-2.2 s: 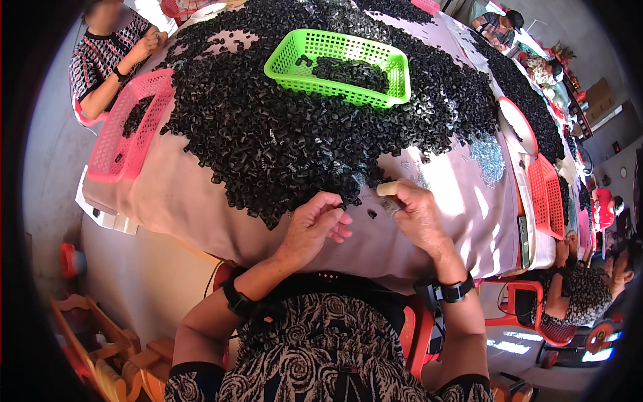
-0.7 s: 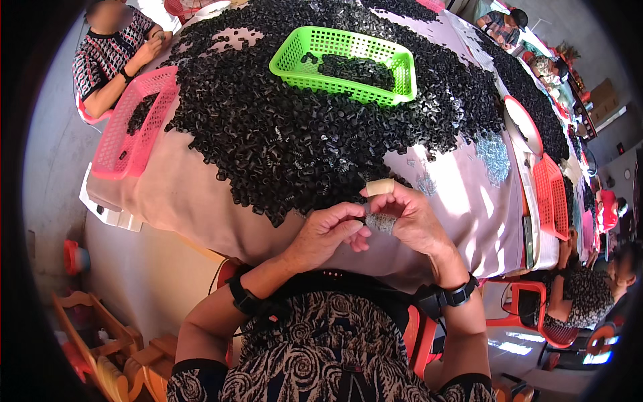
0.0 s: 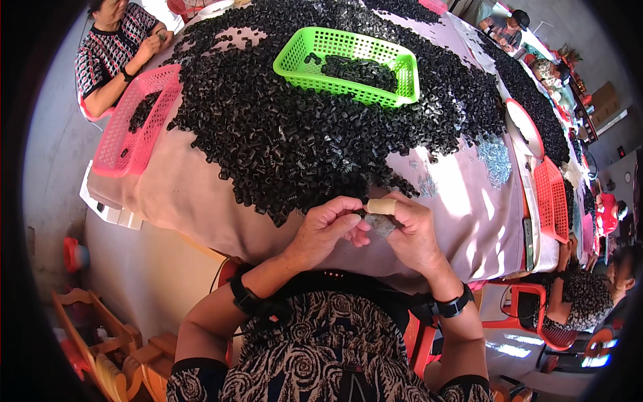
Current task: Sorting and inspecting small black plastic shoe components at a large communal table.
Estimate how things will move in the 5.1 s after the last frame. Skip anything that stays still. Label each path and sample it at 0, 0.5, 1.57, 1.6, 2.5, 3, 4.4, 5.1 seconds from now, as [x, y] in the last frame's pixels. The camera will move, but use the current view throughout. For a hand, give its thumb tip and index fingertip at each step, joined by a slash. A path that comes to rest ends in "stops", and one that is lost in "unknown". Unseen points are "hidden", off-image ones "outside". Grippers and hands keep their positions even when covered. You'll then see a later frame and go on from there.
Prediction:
right hand: [376, 219]/[372, 209] [380, 224]/[370, 205] [380, 224]/[374, 202] [381, 224]/[375, 201] [409, 201]/[409, 183] [424, 202]/[420, 190] [362, 214]/[364, 206] [380, 216]/[372, 198]

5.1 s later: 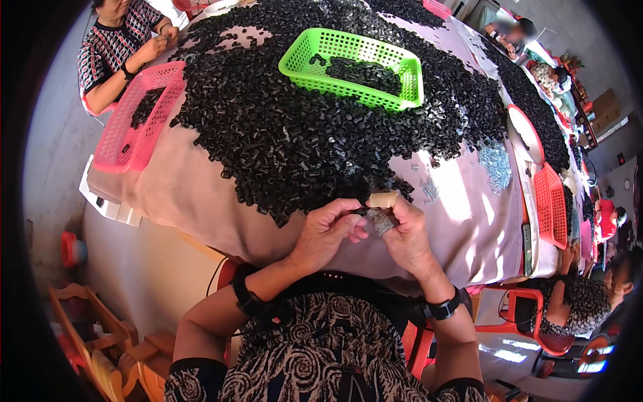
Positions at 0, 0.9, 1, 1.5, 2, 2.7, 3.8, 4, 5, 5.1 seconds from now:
left hand: [354, 217]/[362, 205] [357, 224]/[364, 211] [358, 224]/[366, 212] [358, 225]/[368, 214] [358, 223]/[364, 213] [349, 219]/[359, 206] [387, 252]/[396, 230] [382, 240]/[382, 200] [355, 225]/[359, 213] [355, 225]/[359, 214]
right hand: [382, 219]/[374, 201] [372, 220]/[371, 211] [372, 222]/[372, 215] [382, 227]/[376, 213] [377, 228]/[373, 211] [374, 222]/[367, 211] [393, 227]/[377, 233] [397, 216]/[387, 229] [425, 197]/[420, 190] [421, 200]/[417, 190]

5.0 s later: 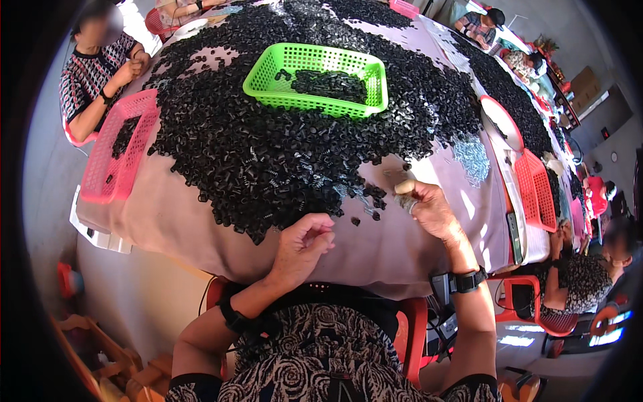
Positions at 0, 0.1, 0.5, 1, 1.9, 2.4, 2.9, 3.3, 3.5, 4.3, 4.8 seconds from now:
small black plastic piece: hidden hidden hidden hidden [340, 219] [331, 225] [322, 217] [327, 220] [332, 223] stops
left hand: [330, 236]/[333, 224] [331, 237]/[333, 226] [332, 238]/[335, 227] [332, 240]/[334, 228] [333, 233]/[336, 215] [329, 233]/[331, 221] [319, 221]/[323, 214] [325, 226]/[330, 218] [328, 229]/[334, 220] [333, 234]/[340, 223] [332, 234]/[339, 222]
right hand: [400, 201]/[394, 194] [396, 205]/[391, 195] [384, 198]/[377, 185] [362, 193]/[358, 178] [342, 230]/[342, 216] [337, 233]/[337, 226] [382, 211]/[379, 199] [377, 226]/[366, 211] [374, 226]/[363, 209] [356, 237]/[346, 210] [351, 234]/[350, 206]

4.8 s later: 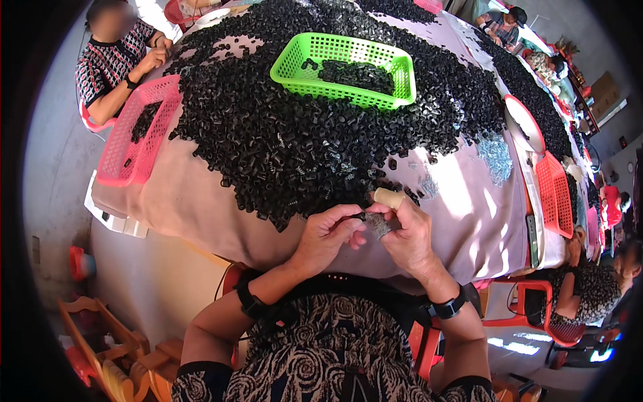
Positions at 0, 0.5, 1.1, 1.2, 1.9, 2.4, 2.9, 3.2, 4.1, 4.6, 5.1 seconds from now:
right hand: [375, 224]/[376, 195] [373, 222]/[377, 197] [363, 228]/[370, 205] [364, 227]/[370, 203] [368, 230]/[370, 201] [367, 228]/[370, 202] [411, 199]/[404, 191] [411, 186]/[402, 177] [409, 206]/[397, 195] [404, 207]/[392, 189] [382, 224]/[375, 194]

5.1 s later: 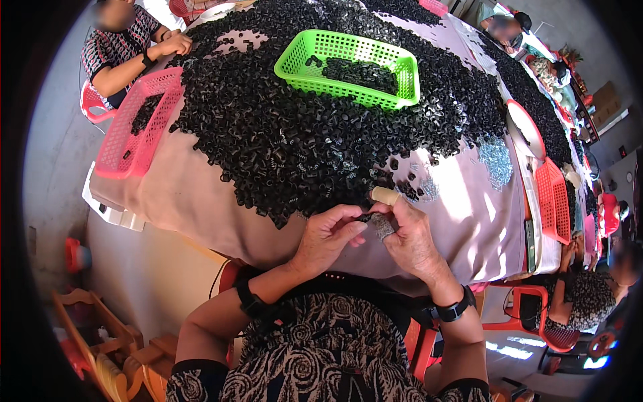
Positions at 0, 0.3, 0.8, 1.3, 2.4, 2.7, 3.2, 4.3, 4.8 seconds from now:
small black plastic piece: [364, 217] [364, 221] [363, 219] [365, 219] [365, 226] [367, 229] [376, 245] hidden hidden
left hand: [360, 226]/[364, 213] [361, 228]/[365, 216] [358, 227]/[363, 214] [358, 226]/[365, 215] [356, 229]/[364, 220] [361, 231]/[370, 222] [372, 250]/[381, 237] [354, 226]/[362, 217] [354, 222]/[362, 221]
right hand: [383, 224]/[377, 194] [384, 229]/[371, 194] [384, 226]/[374, 204] [378, 231]/[378, 217] [381, 231]/[378, 226] [388, 232]/[385, 231] [374, 245]/[374, 251] [434, 66]/[409, 101] [431, 178]/[424, 170]

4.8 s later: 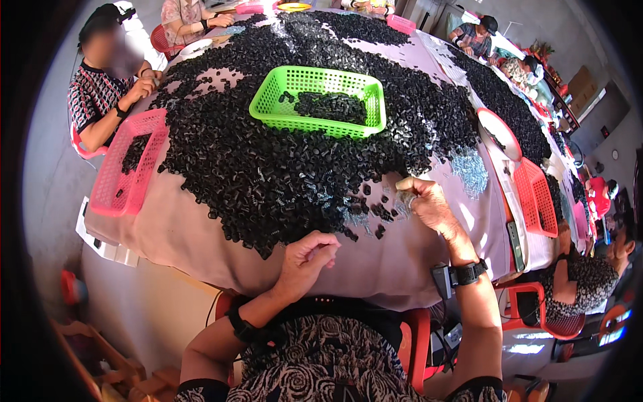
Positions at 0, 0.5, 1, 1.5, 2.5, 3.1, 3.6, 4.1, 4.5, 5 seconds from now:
left hand: [333, 248]/[340, 246] [337, 253]/[341, 248] [343, 260]/[346, 241] [345, 260]/[352, 252] [344, 255]/[350, 247] [342, 254]/[351, 249] [338, 253]/[348, 245] stops
right hand: [405, 199]/[398, 192] [378, 199]/[367, 187] [352, 252]/[342, 230] [395, 229]/[392, 216] [364, 252]/[356, 219] [356, 251]/[356, 216] [353, 247]/[348, 228] [403, 205]/[397, 195] [398, 206]/[392, 199] [404, 217]/[389, 205]

